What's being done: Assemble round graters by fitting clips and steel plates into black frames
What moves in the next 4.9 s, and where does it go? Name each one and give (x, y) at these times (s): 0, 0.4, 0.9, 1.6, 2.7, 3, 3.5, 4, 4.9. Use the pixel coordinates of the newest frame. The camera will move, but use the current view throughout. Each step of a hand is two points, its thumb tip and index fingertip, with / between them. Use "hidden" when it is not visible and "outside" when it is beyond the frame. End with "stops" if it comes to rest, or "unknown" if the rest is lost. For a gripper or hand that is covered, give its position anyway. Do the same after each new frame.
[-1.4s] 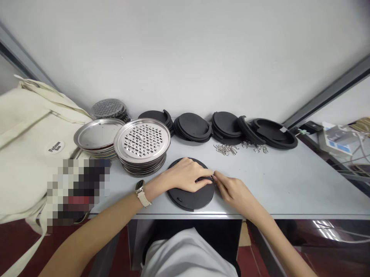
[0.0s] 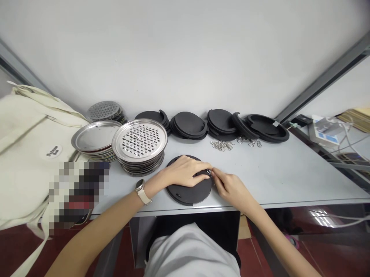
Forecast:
small metal wire clip: (209, 172) (210, 172) (211, 171) (211, 171) (211, 171) (211, 171) (212, 171) (212, 170) (222, 168)
left hand: (207, 176)/(212, 170) (207, 176)/(213, 169) (210, 177)/(216, 164) (210, 177)/(218, 166) (210, 177)/(215, 171) (210, 177)/(214, 171) (210, 177)/(215, 170) (210, 177)/(215, 170) (206, 169)/(208, 167)
right hand: (214, 175)/(209, 178) (214, 174)/(210, 179) (213, 175)/(213, 183) (213, 175)/(212, 182) (212, 176)/(218, 184) (213, 176)/(219, 185) (213, 175)/(220, 183) (213, 174)/(223, 183) (223, 165)/(230, 179)

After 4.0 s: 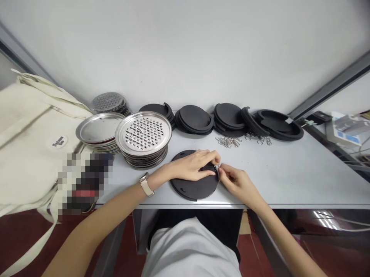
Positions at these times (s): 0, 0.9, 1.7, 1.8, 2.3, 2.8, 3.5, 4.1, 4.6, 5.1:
small metal wire clip: (217, 167) (228, 165) (215, 163) (216, 163) (216, 162) stops
left hand: (215, 173)/(220, 167) (211, 166)/(213, 164) (212, 165)/(212, 162) (212, 165)/(215, 161) (213, 167)/(217, 161) (212, 165)/(215, 162) (212, 165)/(216, 162) (212, 166)/(218, 161) (212, 166)/(221, 158) (212, 166)/(220, 159)
right hand: (218, 170)/(227, 181) (230, 162)/(235, 177) (214, 159)/(221, 170) (214, 159)/(220, 169) (214, 163)/(220, 171) (214, 163)/(221, 172) (215, 166)/(222, 173) (216, 166)/(219, 173) (216, 164)/(216, 173) (216, 165)/(214, 171)

